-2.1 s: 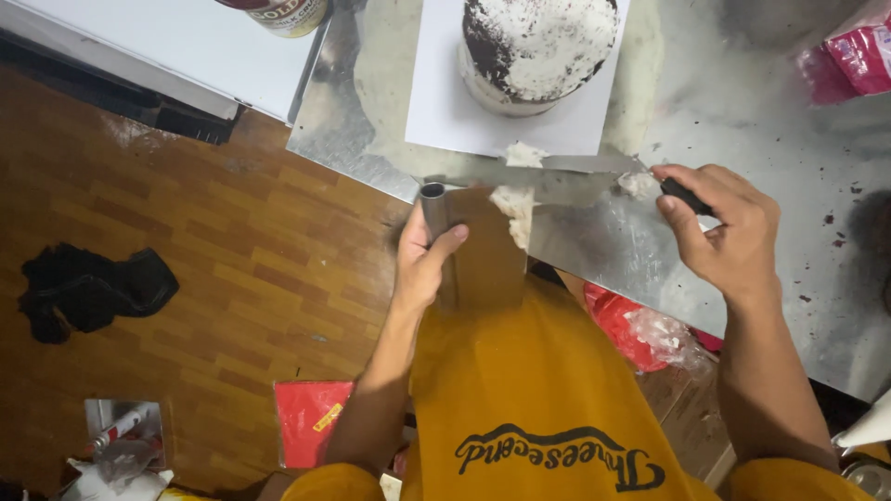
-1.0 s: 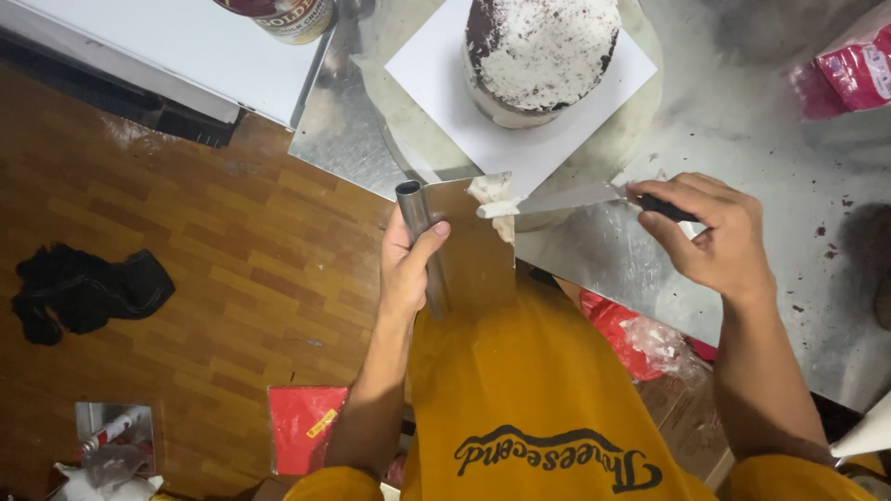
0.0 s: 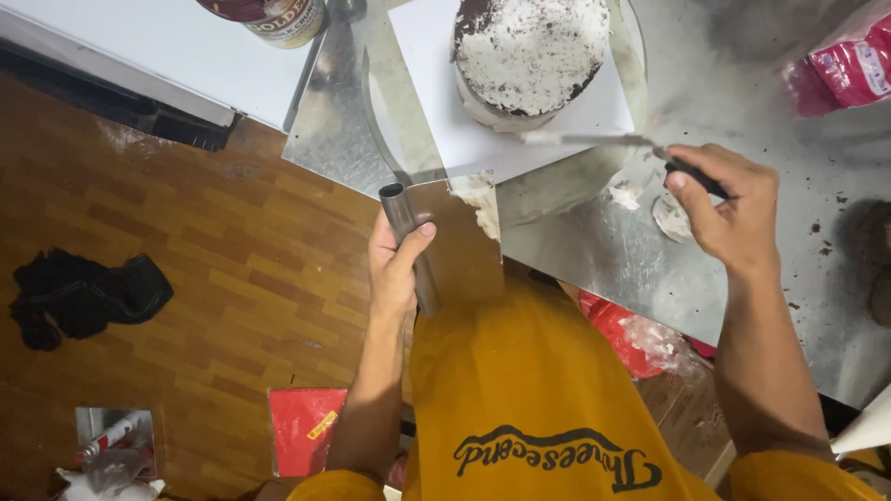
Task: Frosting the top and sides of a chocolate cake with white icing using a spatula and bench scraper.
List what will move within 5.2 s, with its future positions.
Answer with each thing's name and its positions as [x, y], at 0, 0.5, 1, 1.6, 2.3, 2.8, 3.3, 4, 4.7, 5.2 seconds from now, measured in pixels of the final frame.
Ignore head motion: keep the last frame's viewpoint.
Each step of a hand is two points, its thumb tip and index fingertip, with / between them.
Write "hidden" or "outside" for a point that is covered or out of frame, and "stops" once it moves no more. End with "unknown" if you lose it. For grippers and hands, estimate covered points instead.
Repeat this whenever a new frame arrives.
offset spatula with black handle: [626, 139] [603, 174] [598, 142] [589, 197] [597, 147] [603, 153] [694, 127] [682, 134] [631, 130] [658, 127]
metal bench scraper: [448, 244] [473, 251] [460, 243] [448, 238] [457, 246] [500, 260] [502, 259] [510, 258] [494, 256] [489, 259]
left hand: [430, 228]/[422, 198] [456, 235]/[446, 195] [443, 224]/[435, 195] [428, 223]/[421, 194] [441, 229]/[434, 194] [490, 242]/[488, 203] [490, 241]/[489, 203] [498, 242]/[498, 201] [481, 238]/[480, 198] [475, 242]/[471, 197]
right hand: [672, 176]/[668, 158] [642, 204]/[643, 178] [647, 171]/[643, 151] [646, 211]/[640, 183] [647, 184]/[646, 161] [657, 186]/[649, 184] [708, 182]/[729, 161] [725, 201]/[755, 170] [681, 180]/[698, 152] [710, 178]/[728, 149]

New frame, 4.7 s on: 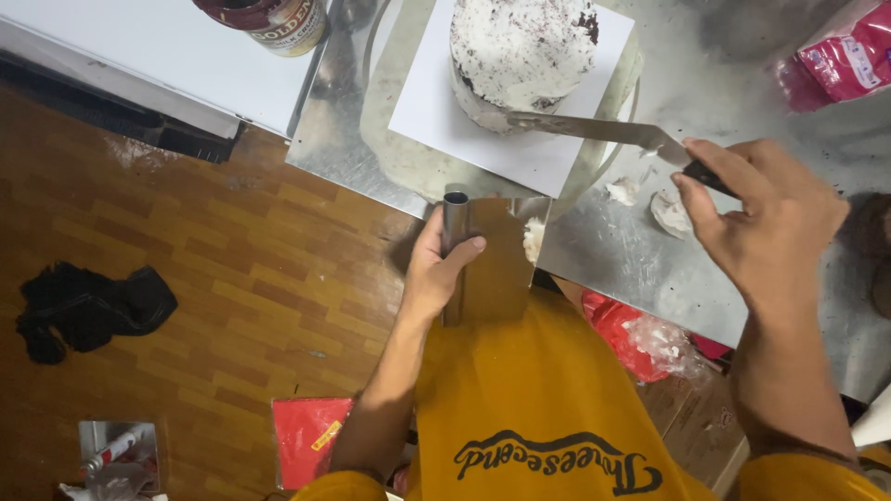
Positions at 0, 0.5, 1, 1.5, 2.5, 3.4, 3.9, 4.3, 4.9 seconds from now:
offset spatula with black handle: [626, 132] [653, 129] [604, 135] [663, 78] [600, 209] [616, 162] [625, 188] [626, 182] [619, 176]
metal bench scraper: [493, 259] [487, 263] [530, 262] [534, 264] [459, 236] [481, 256] [450, 251] [465, 256] [461, 252]
left hand: [480, 242]/[478, 202] [474, 246]/[469, 201] [523, 246]/[523, 212] [527, 244]/[530, 208] [441, 218]/[430, 176] [466, 241]/[457, 197] [423, 235]/[420, 205] [439, 240]/[438, 205] [438, 234]/[437, 203]
right hand: [677, 181]/[693, 154] [706, 179]/[723, 150] [668, 163]/[683, 134] [744, 136]/[757, 101] [649, 213]/[663, 208] [655, 181]/[673, 190] [669, 198]/[686, 204] [669, 199]/[684, 200] [664, 198]/[679, 197]

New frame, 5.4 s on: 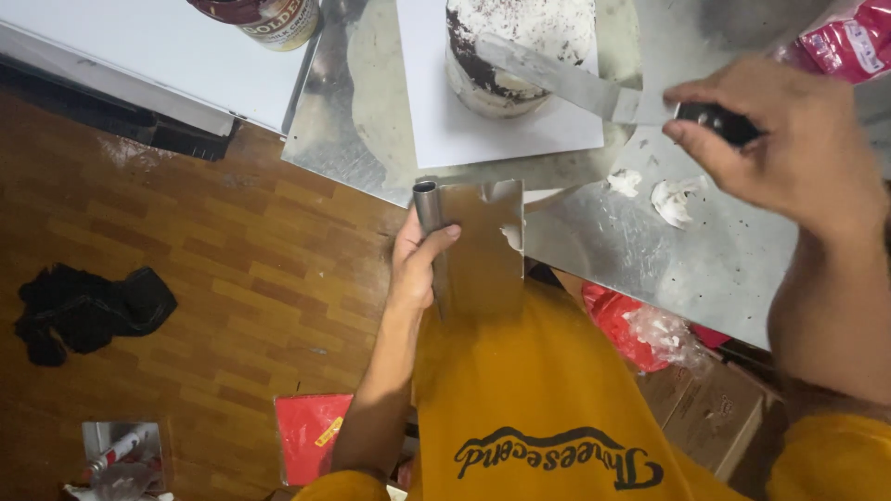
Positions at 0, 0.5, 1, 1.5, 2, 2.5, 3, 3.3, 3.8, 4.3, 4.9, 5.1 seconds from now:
offset spatula with black handle: [610, 100] [597, 50] [665, 176] [722, 190] [762, 196] [707, 242] stops
metal bench scraper: [473, 250] [480, 252] [487, 253] [490, 248] [501, 251] [617, 222] [750, 147] [648, 106] [620, 105] [613, 112] [601, 113] [605, 114]
white-frosted chocolate cake: [519, 50] [519, 50] [519, 50] [519, 50] [519, 50] [519, 50] [519, 50] [519, 50] [508, 45] [506, 40] [500, 46] [503, 48]
white square cake board: [501, 75] [501, 75] [501, 75] [501, 75] [501, 75] [501, 75] [501, 75] [501, 75] [475, 80] [486, 74] [482, 81] [490, 82]
round gray-green cake turntable: [498, 84] [498, 84] [498, 84] [498, 84] [498, 84] [498, 84] [498, 84] [498, 84] [482, 92] stops
left hand: [455, 232]/[447, 189] [462, 233]/[458, 194] [457, 218]/[460, 182] [454, 210]/[460, 180] [432, 208]/[463, 190] [554, 231]/[552, 212] [472, 218]/[475, 216] [362, 164]/[360, 154] [391, 169]/[398, 184] [435, 210]/[436, 190] [439, 210]/[450, 218] [416, 199]/[423, 202]
right hand: [670, 135]/[683, 100] [677, 88]/[694, 54] [673, 208]/[665, 183] [695, 236]/[693, 217] [715, 233]/[705, 231] [661, 246]/[699, 208] [725, 203]/[759, 180] [625, 178]/[647, 158] [589, 171]/[599, 162] [581, 184]/[590, 176] [573, 187]/[583, 178] [574, 188]/[588, 176]

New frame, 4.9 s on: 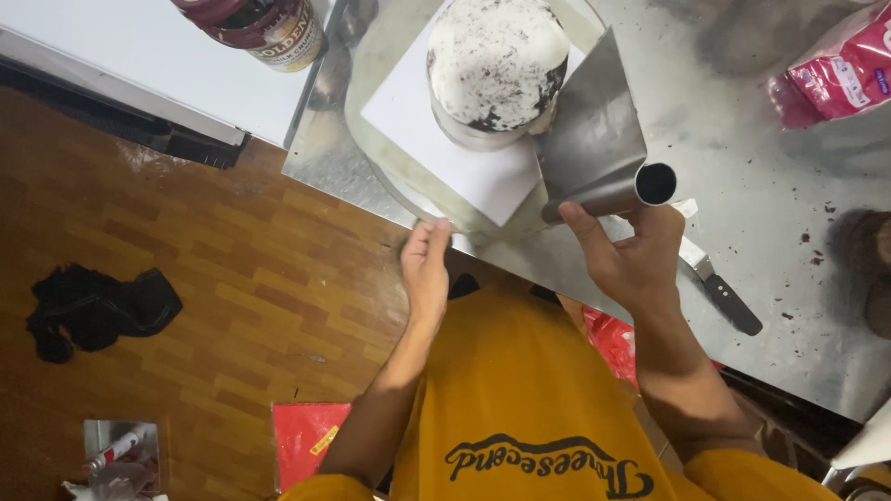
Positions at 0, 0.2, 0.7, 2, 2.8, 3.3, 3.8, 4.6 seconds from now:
metal bench scraper: [596, 135] [599, 136] [598, 146] [597, 148] [598, 150] [598, 146] [605, 143] [601, 153]
white square cake board: [480, 103] [488, 104] [484, 107] [492, 95] [494, 102] [498, 102] [490, 112] [487, 102]
left hand: [441, 223]/[452, 231] [418, 212]/[425, 215] [434, 225]/[447, 224] [438, 223]/[444, 248] [460, 235]/[467, 247] [444, 227]/[451, 229] [468, 241]/[475, 228] [453, 233]/[455, 223]
right hand: [568, 206]/[578, 197] [569, 207]/[583, 195] [566, 217]/[581, 210] [560, 221]/[576, 210] [556, 224]/[579, 206] [558, 219]/[580, 207] [565, 214]/[588, 192] [565, 223]/[594, 203]

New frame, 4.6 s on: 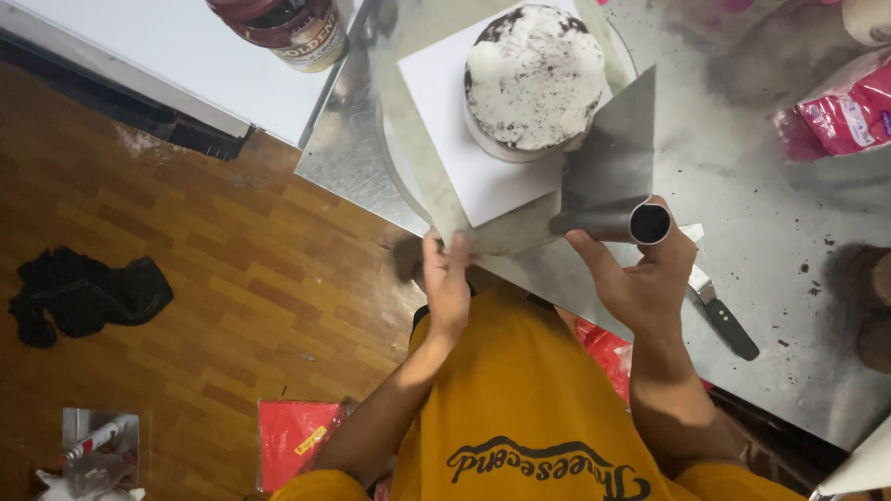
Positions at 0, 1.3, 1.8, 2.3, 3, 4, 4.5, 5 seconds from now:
offset spatula with black handle: [699, 281] [699, 281] [699, 281] [699, 281] [699, 281] [699, 281] [696, 282] [708, 304]
metal bench scraper: [613, 167] [603, 166] [601, 169] [598, 171] [593, 177] [397, 277] [405, 251] [408, 235]
white-frosted chocolate cake: [533, 82] [530, 75] [535, 79] [532, 78] [537, 79] [489, 82] stops
white square cake board: [504, 111] [512, 106] [510, 109] [509, 106] [514, 104] [484, 107] stops
round gray-green cake turntable: [505, 120] [513, 117] [508, 116] [510, 114] [512, 114] [472, 113] stops
left hand: [459, 238]/[461, 229] [463, 230]/[466, 211] [487, 240]/[491, 235] [469, 232]/[465, 220] [448, 229]/[453, 213] [338, 250]/[369, 212] [355, 218]/[373, 185] [365, 201]/[369, 164]
right hand: [573, 233]/[602, 216] [562, 237]/[586, 228] [561, 239]/[585, 221] [562, 238]/[586, 217] [561, 242]/[585, 227] [583, 291]/[598, 265] [701, 313]/[714, 295] [693, 304]/[702, 323]

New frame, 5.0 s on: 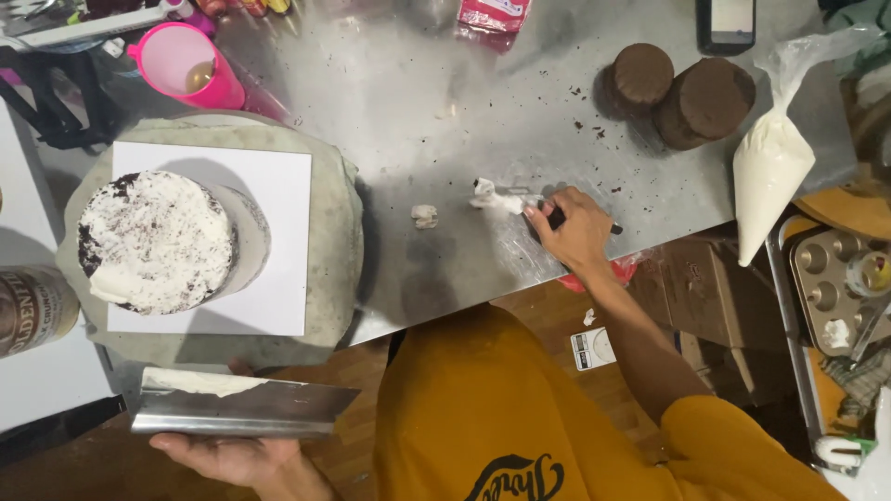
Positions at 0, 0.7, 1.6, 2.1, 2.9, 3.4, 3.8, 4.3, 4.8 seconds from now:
offset spatula with black handle: [536, 202] [511, 190] [509, 150] [404, 152] [236, 214] [214, 296] [151, 259] [186, 288] [223, 125]
metal bench scraper: [244, 402] [256, 405] [245, 406] [258, 389] [268, 388] [278, 387] [284, 383] [285, 385] [301, 371]
white-frosted chocolate cake: [164, 242] [164, 242] [164, 242] [168, 230] [143, 253] [113, 285] [113, 285] [113, 287] [142, 264]
white square cake board: [209, 239] [209, 239] [209, 239] [202, 235] [164, 273] [130, 313] [130, 313] [130, 316] [157, 295]
round gray-green cake turntable: [212, 244] [212, 244] [212, 244] [212, 243] [166, 286] [127, 331] [127, 331] [127, 335] [157, 312]
left hand: [153, 442]/[155, 384] [167, 447]/[176, 387] [156, 458]/[162, 393] [173, 446]/[194, 384] [191, 449]/[207, 390] [205, 448]/[222, 391] [212, 442]/[226, 385] [215, 446]/[225, 389] [228, 428]/[245, 374]
right hand: [528, 209]/[550, 214] [494, 218]/[534, 206] [532, 185]/[544, 172] [446, 176]/[437, 149] [294, 206]/[272, 168] [274, 270]/[246, 245] [231, 239]/[185, 217] [256, 255]/[210, 239] [253, 101]/[234, 69]

